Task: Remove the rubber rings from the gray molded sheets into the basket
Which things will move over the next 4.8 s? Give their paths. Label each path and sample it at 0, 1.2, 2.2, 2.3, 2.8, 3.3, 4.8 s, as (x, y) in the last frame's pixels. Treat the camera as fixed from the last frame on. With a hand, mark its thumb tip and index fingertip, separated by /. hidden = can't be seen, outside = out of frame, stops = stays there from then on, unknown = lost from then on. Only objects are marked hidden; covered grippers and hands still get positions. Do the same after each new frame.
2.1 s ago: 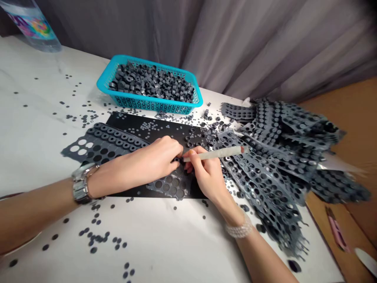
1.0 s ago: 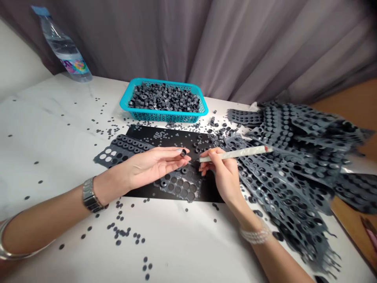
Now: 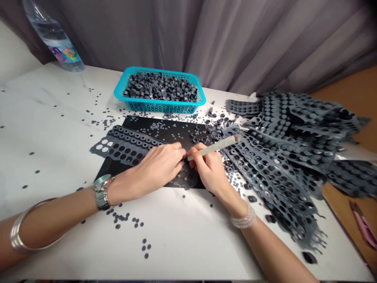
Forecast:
white pen-shaped tool: (213, 147) (216, 143) (210, 143) (213, 143) (220, 144) (212, 147) (222, 146)
bunch of black rubber rings: hidden (163, 147) (173, 130) (170, 128) (166, 145) (166, 147) (152, 117)
left hand: (181, 160)/(181, 163) (169, 136)/(173, 137) (173, 132)/(174, 133) (169, 128)/(170, 129) (164, 127)/(168, 132) (177, 142)/(184, 150) (160, 105)/(162, 100)
right hand: (193, 148)/(192, 162) (194, 142)/(191, 151) (190, 144)/(188, 152) (193, 141)/(189, 151) (197, 142)/(193, 152) (189, 148)/(188, 160) (200, 141)/(194, 153)

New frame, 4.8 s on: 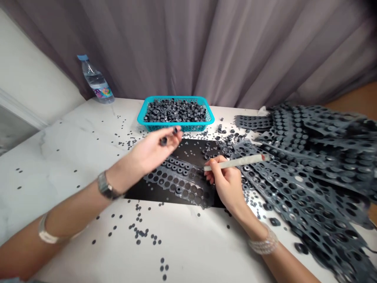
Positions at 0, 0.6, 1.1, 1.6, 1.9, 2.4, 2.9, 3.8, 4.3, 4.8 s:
white pen-shaped tool: (234, 163) (228, 159) (218, 157) (215, 158) (231, 154) (223, 158) (217, 161) (223, 154) (212, 155) (209, 153)
handful of black rubber rings: hidden hidden hidden (188, 158) (180, 155) (171, 167) (169, 165) (167, 161) (176, 158) (183, 156)
left hand: (175, 128)/(177, 124) (184, 114)/(188, 113) (187, 166)/(188, 167) (187, 158)/(188, 161) (177, 156)/(180, 153) (171, 153)/(176, 154) (186, 174)/(191, 175) (166, 149)/(163, 156) (184, 161)/(187, 160) (183, 155)/(183, 156)
right hand: (212, 158)/(207, 169) (207, 156)/(203, 166) (199, 158)/(198, 168) (197, 159)/(195, 168) (209, 150)/(204, 159) (202, 156)/(198, 166) (196, 161)/(194, 171) (202, 151)/(198, 160) (193, 156)/(192, 165) (192, 157)/(190, 163)

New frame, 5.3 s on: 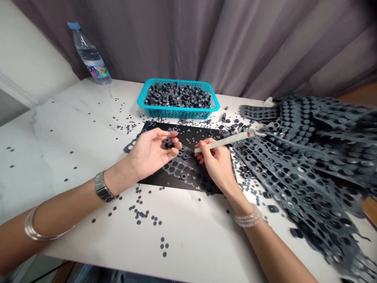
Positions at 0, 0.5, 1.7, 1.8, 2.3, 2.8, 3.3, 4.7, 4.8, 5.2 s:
white pen-shaped tool: (222, 142) (216, 144) (214, 137) (215, 136) (212, 139) (214, 138) (219, 138) (224, 137) (224, 135) (208, 135)
handful of black rubber rings: (169, 144) hidden hidden hidden hidden (169, 129) (165, 145) (163, 142) (162, 140) (160, 141)
left hand: (169, 134)/(176, 134) (187, 160)/(191, 156) (176, 136)/(183, 130) (180, 137)/(186, 135) (185, 150)/(188, 149) (171, 130)/(171, 131) (168, 137)/(173, 136) (165, 137)/(170, 133) (162, 134)/(168, 131) (167, 128)/(172, 128)
right hand: (201, 141)/(196, 150) (197, 146)/(193, 156) (197, 137)/(192, 145) (195, 139)/(191, 146) (194, 140)/(190, 149) (195, 138)/(191, 146) (198, 137)/(193, 147) (201, 135)/(196, 144) (202, 133)/(197, 141) (189, 137)/(185, 144)

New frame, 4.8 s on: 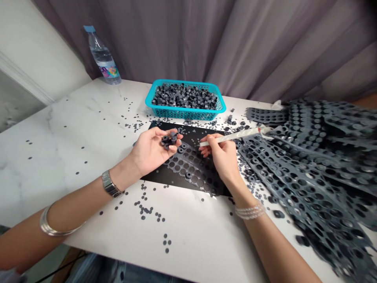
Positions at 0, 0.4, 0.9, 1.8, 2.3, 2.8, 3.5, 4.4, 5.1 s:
white pen-shaped tool: (230, 137) (214, 136) (212, 137) (222, 137) (215, 140) (200, 187) (238, 178) (246, 163) (225, 145)
handful of black rubber rings: (169, 140) (167, 140) (167, 141) (167, 143) (165, 140) (159, 140) (175, 158) hidden hidden
left hand: (169, 133)/(175, 131) (174, 128)/(179, 128) (186, 148)/(189, 149) (172, 134)/(177, 130) (172, 129)/(176, 131) (165, 128)/(168, 131) (170, 139)/(191, 145) (180, 34)/(180, 53) (183, 147)/(191, 146)
right hand: (208, 134)/(202, 142) (195, 138)/(191, 144) (195, 138)/(191, 146) (202, 134)/(196, 143) (197, 139)/(191, 146) (183, 162)/(185, 171) (203, 163)/(221, 164) (231, 136)/(216, 138) (203, 140)/(197, 149)

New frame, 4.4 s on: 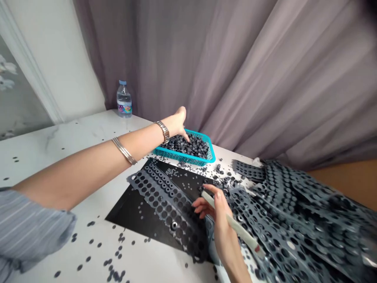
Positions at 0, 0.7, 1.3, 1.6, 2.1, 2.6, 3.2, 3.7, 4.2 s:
white pen-shaped tool: (231, 222) (213, 197) (201, 192) (198, 185) (216, 187) (202, 180) (197, 179) (203, 179) (203, 181)
few black rubber rings: hidden hidden hidden (172, 185) (168, 179) (159, 179) (161, 175) (163, 172) (157, 180)
left hand: (188, 105)/(185, 112) (174, 192)/(182, 191) (174, 197)/(172, 200) (172, 185)/(173, 188) (165, 179)/(166, 178) (164, 173)/(166, 173) (172, 185)/(174, 189) (162, 170)/(164, 170) (161, 169)/(161, 172)
right hand: (218, 191)/(205, 188) (193, 189)/(187, 196) (184, 188)/(178, 197) (184, 184)/(178, 194) (197, 178)/(192, 185) (186, 175)/(181, 183) (183, 178)/(177, 186) (188, 176)/(182, 184) (189, 176)/(182, 185)

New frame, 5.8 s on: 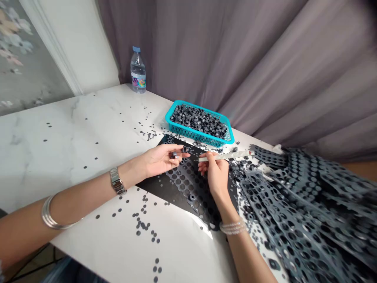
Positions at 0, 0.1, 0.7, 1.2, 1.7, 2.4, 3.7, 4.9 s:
white pen-shaped tool: (225, 156) (222, 154) (212, 155) (212, 153) (220, 156) (209, 155) (220, 146) (207, 150)
few black rubber rings: (176, 155) (175, 153) (180, 147) (184, 142) (174, 150) hidden (170, 152) hidden
left hand: (182, 148)/(181, 147) (178, 144)/(181, 146) (187, 156)/(190, 159) (188, 147)/(188, 148) (181, 145)/(182, 143) (183, 151)/(188, 151) (177, 147)/(182, 143) (183, 156)/(183, 161)
right hand: (208, 150)/(202, 157) (205, 150)/(199, 156) (197, 152)/(191, 160) (196, 152)/(191, 160) (204, 150)/(198, 156) (194, 153)/(188, 161) (203, 142)/(197, 147) (193, 148)/(188, 156)

